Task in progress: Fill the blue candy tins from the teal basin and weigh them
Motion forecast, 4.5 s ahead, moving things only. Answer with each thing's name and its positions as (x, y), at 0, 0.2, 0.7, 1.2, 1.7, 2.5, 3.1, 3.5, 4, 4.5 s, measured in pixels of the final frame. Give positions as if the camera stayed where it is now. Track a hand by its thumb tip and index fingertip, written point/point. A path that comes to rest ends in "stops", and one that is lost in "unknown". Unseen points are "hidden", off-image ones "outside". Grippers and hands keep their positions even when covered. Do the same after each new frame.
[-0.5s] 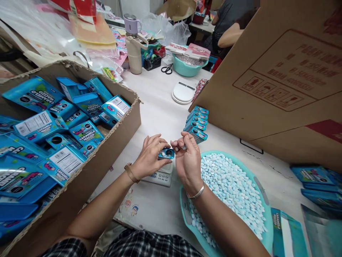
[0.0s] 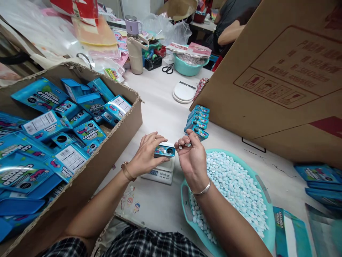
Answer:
blue candy tin: (165, 151) (164, 151) (164, 152) (165, 152) (169, 154) (169, 158) (162, 155) (163, 156) (184, 147) (196, 144)
left hand: (169, 159)/(169, 141) (168, 159)/(170, 141) (167, 159)/(168, 141) (166, 155)/(166, 135) (168, 152)/(167, 151) (160, 151)/(159, 142) (151, 160)/(153, 152) (158, 158)/(160, 149) (178, 146)/(186, 147) (186, 145)/(198, 152)
right hand: (189, 131)/(190, 131) (189, 131)/(189, 131) (188, 130)/(188, 131) (265, 170)/(272, 169) (285, 202)/(295, 204) (207, 154)/(203, 157) (168, 148)/(165, 151) (168, 148)/(166, 151) (264, 180)/(244, 176) (296, 207)/(269, 198)

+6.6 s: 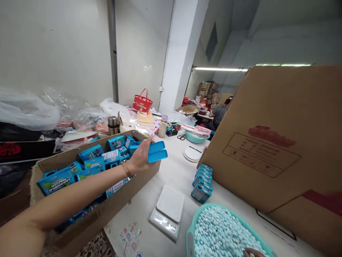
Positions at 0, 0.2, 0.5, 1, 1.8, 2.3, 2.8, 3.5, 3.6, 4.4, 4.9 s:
blue candy tin: (155, 148) (178, 166) (197, 190) outside (204, 203) (233, 230) (238, 227) (239, 230) (239, 226) (237, 241) (244, 229)
blue candy tin: (157, 156) (177, 181) (213, 202) outside (203, 213) (231, 241) (235, 237) (236, 241) (237, 237) (236, 252) (242, 242)
left hand: (157, 159)/(154, 135) (177, 187)/(166, 143) (196, 181)/(200, 183) (222, 256)/outside (203, 219)/(206, 198) (228, 245)/(233, 226) (238, 247)/(237, 215) (234, 245)/(241, 219) (235, 245)/(239, 217) (225, 245)/(238, 237) (240, 246)/(242, 218)

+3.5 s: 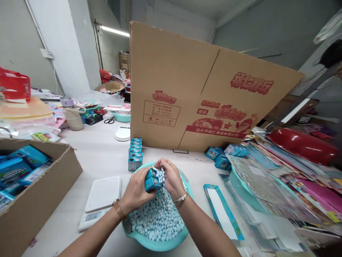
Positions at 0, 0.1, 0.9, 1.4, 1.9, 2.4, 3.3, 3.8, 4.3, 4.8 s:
blue candy tin: (153, 176) (153, 173) (156, 182) (155, 173) (154, 171) (156, 178) (139, 179) (153, 182) (151, 176) (151, 177)
blue candy tin: (152, 184) (152, 181) (155, 189) (155, 182) (153, 180) (156, 190) (137, 191) (152, 192) (152, 187) (151, 188)
left hand: (152, 187)/(153, 168) (153, 187)/(152, 167) (148, 192)/(156, 179) (155, 185)/(154, 166) (153, 186)/(153, 167) (156, 197)/(153, 172) (134, 195)/(140, 174) (147, 196)/(155, 179) (154, 190)/(149, 170) (154, 192)/(149, 170)
right hand: (162, 158)/(160, 161) (162, 158)/(160, 161) (160, 179)/(160, 174) (164, 159)/(164, 161) (162, 160)/(161, 162) (167, 164)/(164, 168) (153, 194)/(151, 193) (167, 169)/(164, 170) (167, 155)/(160, 160) (168, 158)/(166, 161)

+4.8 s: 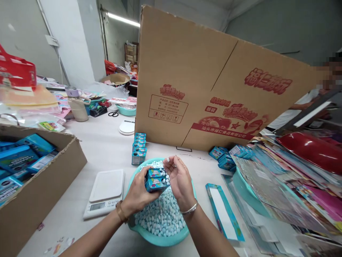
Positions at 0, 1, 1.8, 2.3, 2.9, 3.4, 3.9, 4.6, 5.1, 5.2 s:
blue candy tin: (156, 173) (152, 187) (161, 174) (164, 173) (165, 179) (159, 173) (160, 180) (140, 174) (101, 175) (106, 176)
blue candy tin: (156, 184) (146, 199) (160, 183) (164, 183) (162, 190) (156, 184) (157, 190) (135, 185) (94, 185) (98, 186)
left hand: (159, 188)/(154, 167) (150, 207)/(149, 178) (155, 187)/(160, 168) (162, 187)/(164, 166) (156, 190)/(163, 171) (159, 195)/(157, 167) (159, 198)/(159, 172) (138, 194)/(138, 166) (98, 190)/(98, 179) (102, 191)/(102, 180)
right hand: (175, 156)/(172, 159) (171, 186)/(170, 180) (179, 162)/(177, 166) (180, 157)/(180, 157) (179, 163)/(179, 166) (180, 165)/(181, 168) (178, 164)/(179, 168) (176, 169)/(175, 168) (171, 175)/(171, 173) (167, 177)/(168, 174)

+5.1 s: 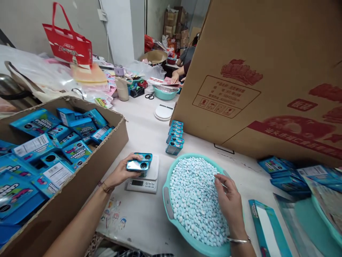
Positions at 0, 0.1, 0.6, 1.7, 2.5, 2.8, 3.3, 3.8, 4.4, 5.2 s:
blue candy tin: (142, 158) (146, 159) (146, 162) (146, 162) (225, 185) (230, 193) (188, 169) (145, 163) stops
blue candy tin: (137, 166) (141, 168) (111, 200) (145, 218) stops
left hand: (141, 173)/(140, 162) (144, 175)/(144, 164) (117, 205)/(117, 192) (140, 171)/(132, 153) (221, 188)/(232, 183) (224, 192)/(235, 187) (181, 171)/(181, 159) (143, 166)/(141, 157) (117, 170)/(114, 156) (138, 167)/(138, 152)
right hand: (217, 181)/(215, 178) (211, 181)/(210, 176) (191, 189)/(193, 180) (205, 184)/(205, 179) (223, 179)/(220, 178) (223, 180)/(221, 180) (222, 181)/(224, 181) (227, 183)/(229, 185) (228, 182)/(231, 184) (182, 160)/(182, 168)

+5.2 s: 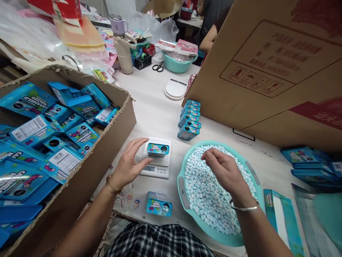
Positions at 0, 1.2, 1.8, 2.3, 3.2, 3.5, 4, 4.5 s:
left hand: (150, 157)/(150, 139) (145, 151)/(141, 135) (142, 151)/(142, 142) (153, 154)/(155, 139) (151, 154)/(151, 142) (144, 156)/(144, 144) (149, 152)/(154, 146) (158, 150)/(159, 151)
right hand: (206, 152)/(203, 161) (234, 135)/(230, 140) (238, 147)/(235, 149) (201, 137)/(195, 145) (169, 149)/(166, 143) (183, 131)/(179, 130) (261, 166)/(256, 175) (254, 173)/(250, 182)

